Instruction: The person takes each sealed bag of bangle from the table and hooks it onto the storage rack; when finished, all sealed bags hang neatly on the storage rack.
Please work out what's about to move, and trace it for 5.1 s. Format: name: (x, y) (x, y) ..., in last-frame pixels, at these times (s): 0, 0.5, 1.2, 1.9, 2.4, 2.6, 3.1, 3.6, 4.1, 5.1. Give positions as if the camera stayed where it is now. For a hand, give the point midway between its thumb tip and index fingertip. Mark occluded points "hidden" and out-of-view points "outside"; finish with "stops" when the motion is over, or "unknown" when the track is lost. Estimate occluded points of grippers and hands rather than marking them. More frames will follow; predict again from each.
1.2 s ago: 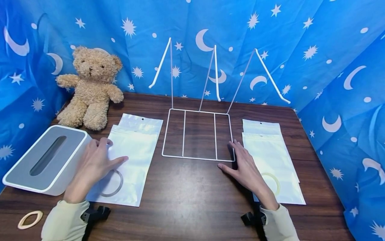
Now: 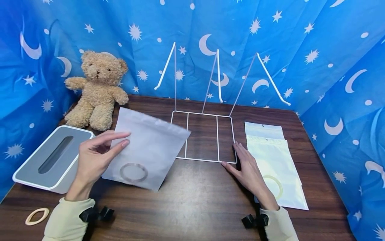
sealed bag with brown bangle: (144, 149) (155, 126) (161, 109) (171, 82) (168, 77) stops
sealed bag with brown bangle: (150, 126) (150, 126) (150, 126) (150, 126) (150, 126) (150, 126) (139, 150) (138, 148) (147, 145) (218, 137)
left hand: (129, 139) (130, 117) (142, 97) (157, 75) (150, 74) (136, 87) (126, 142) (127, 141) (138, 139) (192, 133)

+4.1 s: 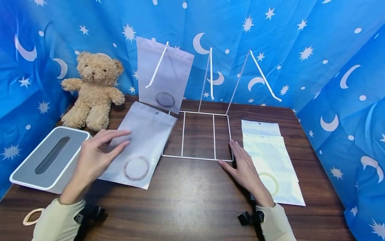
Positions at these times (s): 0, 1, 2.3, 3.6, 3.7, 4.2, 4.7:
sealed bag with brown bangle: (138, 143) (207, 133) (207, 91) (202, 85) stops
left hand: (132, 138) (184, 131) (194, 85) (171, 142) (171, 144) unknown
right hand: (227, 151) (227, 150) (228, 151) (227, 151) (226, 151) (228, 148) (282, 152)

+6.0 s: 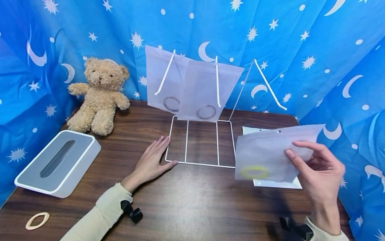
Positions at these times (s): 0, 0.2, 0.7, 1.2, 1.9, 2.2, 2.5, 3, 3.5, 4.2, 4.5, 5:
sealed bag with yellow bangle: (276, 154) (280, 141) (277, 136) (260, 126) (252, 128) (257, 128) (256, 122) (246, 101) (247, 101) (244, 96) stops
sealed bag with gray-brown bangle: (277, 183) (277, 183) (277, 183) (277, 183) (277, 183) (277, 183) (277, 183) (277, 183) (277, 183) (266, 156) (267, 156) (269, 160)
right hand: (296, 147) (302, 139) (300, 133) (283, 114) (280, 110) (285, 117) (283, 111) (272, 92) (275, 95) (281, 146) (277, 147) (281, 150)

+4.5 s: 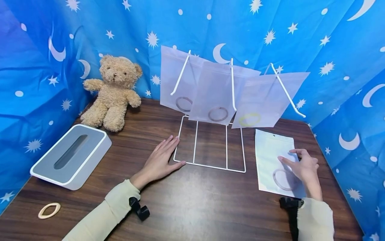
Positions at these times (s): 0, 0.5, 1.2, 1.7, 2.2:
sealed bag with gray-brown bangle: (279, 163) (281, 168) (279, 171) (232, 147) (224, 145)
right hand: (289, 154) (293, 158) (297, 164) (251, 139) (246, 136)

